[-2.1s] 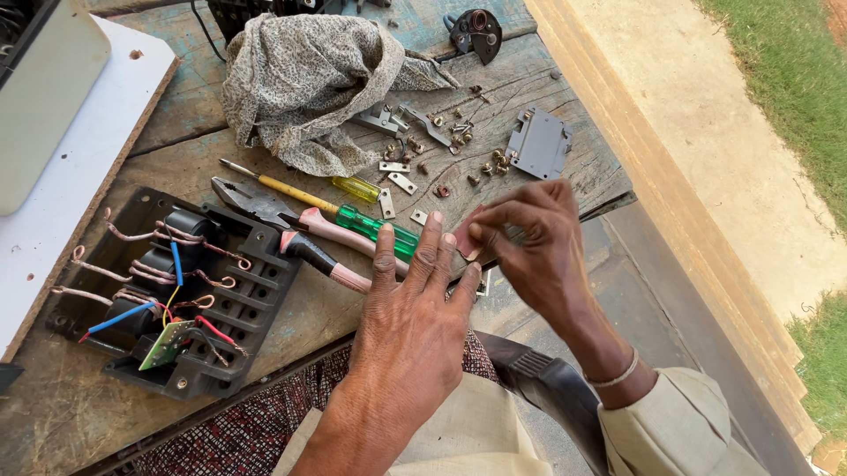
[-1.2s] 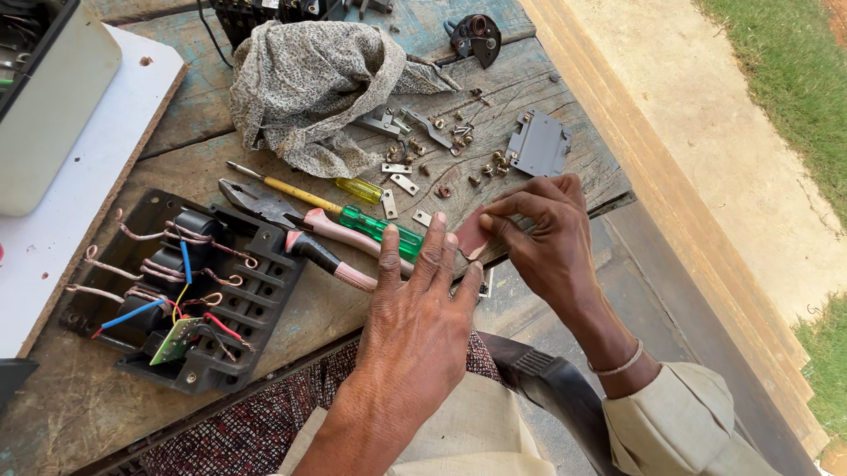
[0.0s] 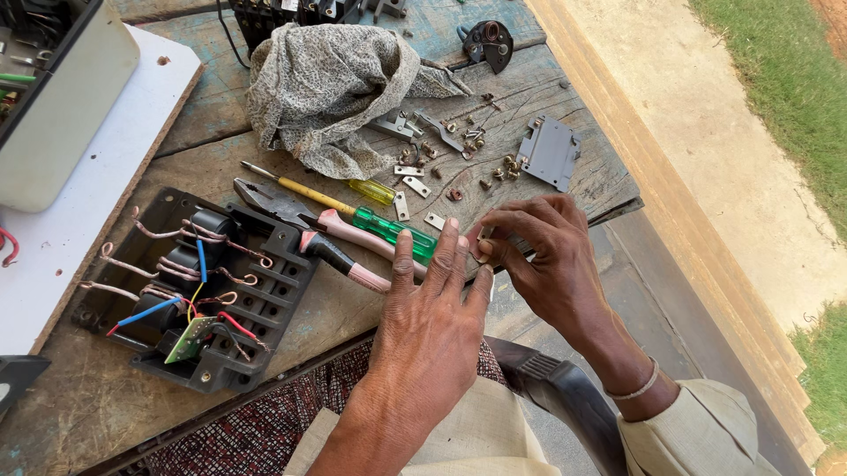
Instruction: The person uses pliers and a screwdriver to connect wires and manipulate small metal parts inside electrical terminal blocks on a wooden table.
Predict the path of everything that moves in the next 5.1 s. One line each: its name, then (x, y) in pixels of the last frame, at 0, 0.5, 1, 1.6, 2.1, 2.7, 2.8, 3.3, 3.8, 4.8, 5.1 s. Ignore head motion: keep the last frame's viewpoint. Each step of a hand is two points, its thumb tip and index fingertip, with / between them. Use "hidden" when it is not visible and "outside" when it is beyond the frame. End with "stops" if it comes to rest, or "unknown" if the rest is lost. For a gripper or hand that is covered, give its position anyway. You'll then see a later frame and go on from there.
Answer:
small metal contact strip: (484, 235) (494, 225) (486, 243) hidden hidden hidden hidden hidden hidden (503, 221) (509, 204)
right hand: (484, 249)/(486, 225) (517, 221)/(515, 200) (483, 239)/(485, 224) (475, 245)/(476, 233) (472, 256)/(473, 242) (483, 246)/(486, 234) (483, 243)/(484, 229) (479, 249)/(479, 236) (484, 256)/(485, 243) (506, 223)/(506, 212) (505, 215)/(499, 200)

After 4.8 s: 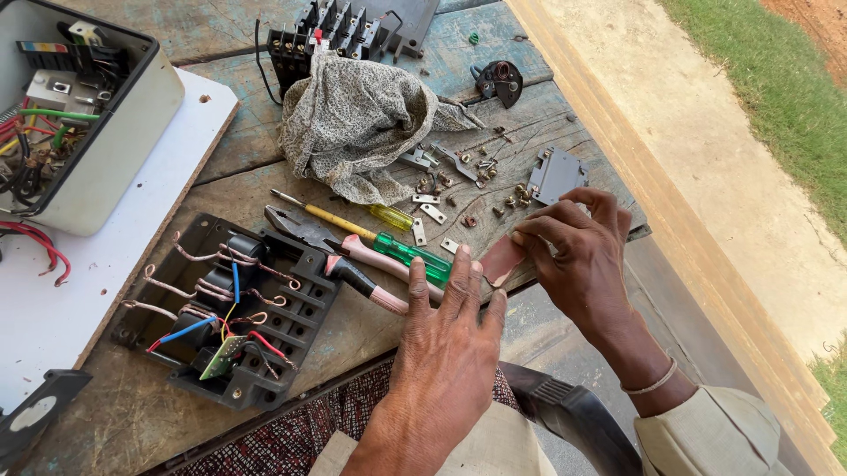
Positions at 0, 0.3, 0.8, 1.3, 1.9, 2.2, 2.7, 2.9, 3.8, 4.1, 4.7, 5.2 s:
small metal contact strip: (517, 239) (524, 223) (522, 222) (520, 220) (531, 211) stops
small metal contact strip: (450, 246) (450, 246) (450, 250) (498, 261) (494, 272) hidden hidden hidden hidden hidden hidden hidden
right hand: (519, 241)/(519, 230) (518, 234)/(512, 220) (461, 253)/(464, 241) (531, 239)/(529, 227) (493, 264)/(496, 251) (500, 257)/(502, 243) (500, 255)/(502, 243) (501, 260)/(505, 249) (492, 270)/(497, 255) (495, 261)/(497, 249) (487, 280)/(493, 268) (492, 276)/(496, 266)

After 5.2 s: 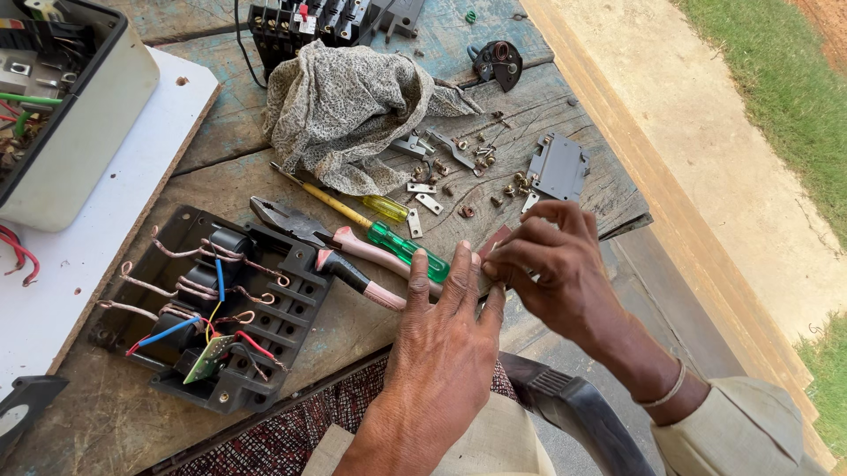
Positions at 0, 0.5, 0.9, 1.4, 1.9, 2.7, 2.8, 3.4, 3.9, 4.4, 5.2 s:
small metal contact strip: hidden hidden hidden (495, 246) (508, 237) (502, 238) (503, 240) (493, 267) (491, 272) (493, 272) (487, 269)
left hand: (486, 345)/(498, 274) (487, 346)/(495, 277) (490, 344)/(495, 278) (487, 342)/(494, 279) (492, 349)/(504, 276) (491, 344)/(503, 277) (489, 344)/(500, 274) (495, 346)/(508, 270) (494, 345)/(508, 273) (490, 349)/(502, 283) (484, 350)/(490, 302)
right hand: (491, 269)/(495, 258) (490, 267)/(496, 255) (491, 265)/(499, 253) (491, 262)/(498, 250) (502, 259)/(506, 241) (533, 239)/(530, 220) (509, 255)/(515, 229) (501, 258)/(500, 243) (500, 259)/(500, 246) (494, 274)/(492, 254) (483, 290)/(492, 254)

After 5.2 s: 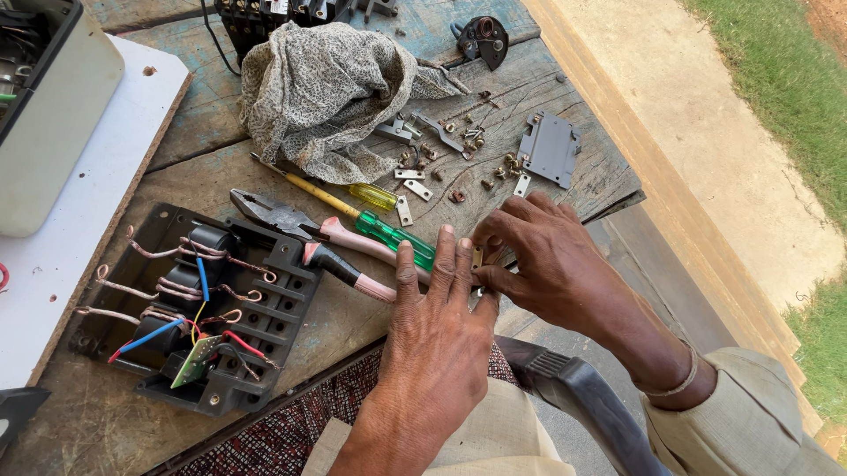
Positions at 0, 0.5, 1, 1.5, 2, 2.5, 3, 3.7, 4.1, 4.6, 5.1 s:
small metal contact strip: (476, 259) (488, 244) (487, 239) (485, 234) hidden hidden hidden hidden hidden hidden hidden
left hand: (476, 342)/(481, 293) (477, 349)/(508, 264) (475, 340)/(482, 253) (485, 326)/(484, 256) (481, 332)/(485, 253) (481, 328)/(479, 259) (485, 333)/(486, 259) stops
right hand: (473, 281)/(481, 244) (482, 256)/(489, 235) (482, 251)/(487, 241) (477, 253)/(489, 242) (478, 258)/(475, 243) (492, 238)/(499, 231) (490, 239)/(498, 230) (491, 253)/(497, 240) (495, 245)/(502, 237) (502, 242)/(508, 235) (506, 238)/(513, 229)

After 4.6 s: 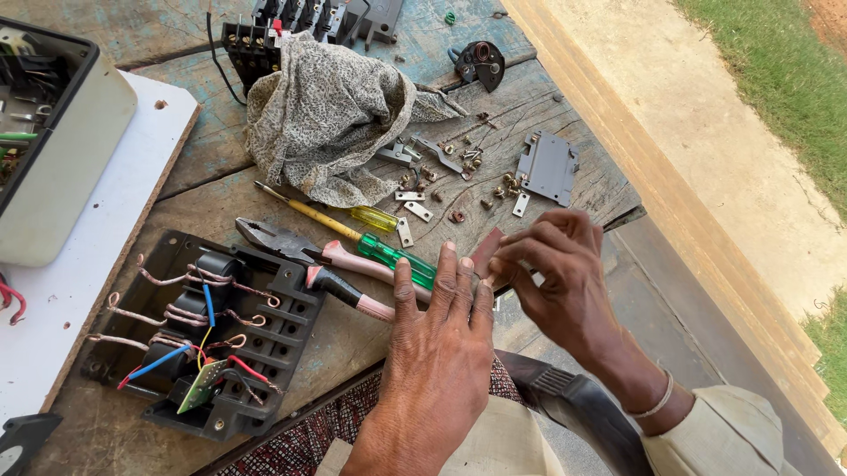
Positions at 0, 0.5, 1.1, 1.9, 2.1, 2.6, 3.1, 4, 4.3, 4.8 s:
small metal contact strip: (404, 231) (404, 231) (404, 231) (405, 230) (405, 231) (485, 247) hidden hidden hidden hidden
right hand: (496, 258)/(501, 250) (499, 254)/(506, 245) (514, 236)/(519, 226) (411, 245)/(402, 213) (409, 244)/(404, 215) (488, 264)/(507, 243) (484, 261)/(480, 240) (480, 272)/(477, 257) (483, 267)/(487, 256) (493, 270)/(495, 257)

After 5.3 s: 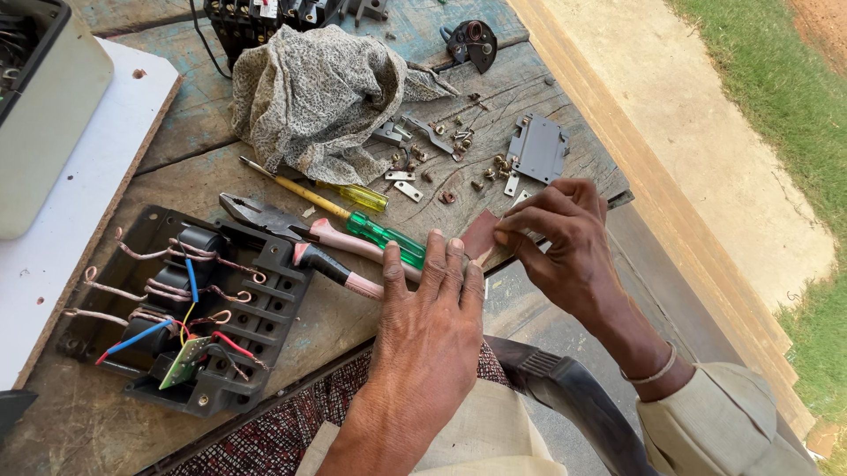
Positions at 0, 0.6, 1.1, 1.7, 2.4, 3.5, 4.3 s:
right hand: (492, 248)/(495, 240) (474, 253)/(476, 238) (474, 245)/(475, 233) (487, 241)/(488, 229) (491, 246)/(493, 236) (478, 252)/(480, 238) (516, 205)/(520, 185)

